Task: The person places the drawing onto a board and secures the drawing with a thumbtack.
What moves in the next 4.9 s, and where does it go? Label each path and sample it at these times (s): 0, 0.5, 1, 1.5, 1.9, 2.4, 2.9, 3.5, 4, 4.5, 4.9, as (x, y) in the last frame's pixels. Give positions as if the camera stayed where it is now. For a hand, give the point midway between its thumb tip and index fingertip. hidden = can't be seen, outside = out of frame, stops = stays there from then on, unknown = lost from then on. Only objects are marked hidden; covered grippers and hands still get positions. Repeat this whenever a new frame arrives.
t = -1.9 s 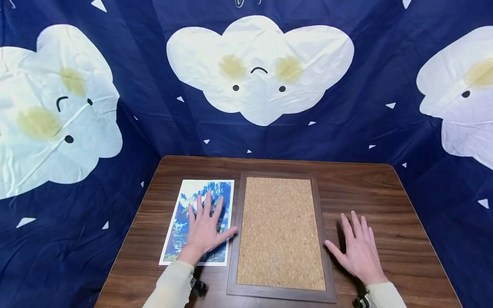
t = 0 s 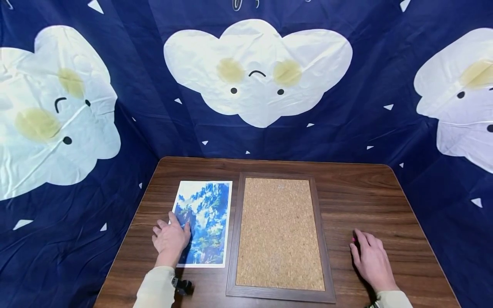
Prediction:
blue landscape drawing: (196, 222) (194, 224) (195, 223) (198, 225) (198, 224) (194, 222) (191, 220) (198, 220) (213, 222) (231, 223) (244, 226)
left hand: (170, 219) (169, 220) (165, 225) (162, 226) (160, 225) (155, 219) (153, 216) (159, 215) (175, 214) (194, 215) (207, 215)

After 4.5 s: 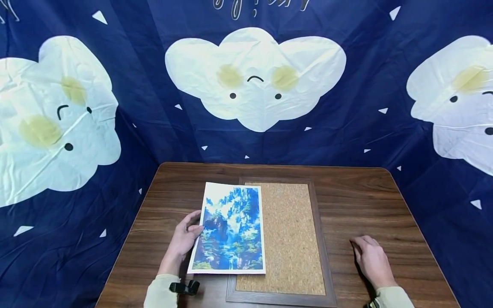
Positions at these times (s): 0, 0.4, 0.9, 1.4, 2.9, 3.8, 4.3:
blue landscape drawing: (230, 228) (244, 231) (253, 232) (261, 233) (275, 230) (279, 232) (279, 232)
small thumbtack: hidden hidden hidden hidden hidden (346, 236) (324, 219)
left hand: (194, 219) (207, 220) (216, 221) (225, 223) (241, 220) stops
right hand: (348, 243) (348, 243) (348, 243) (347, 243) (347, 243) (343, 238) (322, 220)

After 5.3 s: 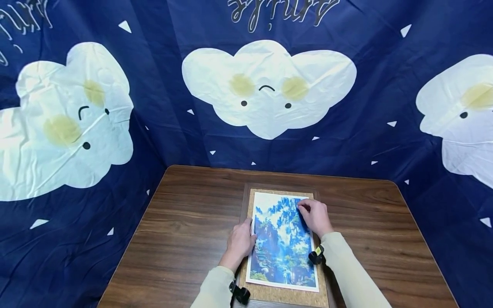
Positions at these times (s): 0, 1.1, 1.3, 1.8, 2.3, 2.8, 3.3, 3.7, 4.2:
small thumbtack: (298, 205) (289, 198) stops
right hand: (292, 206) (283, 199) stops

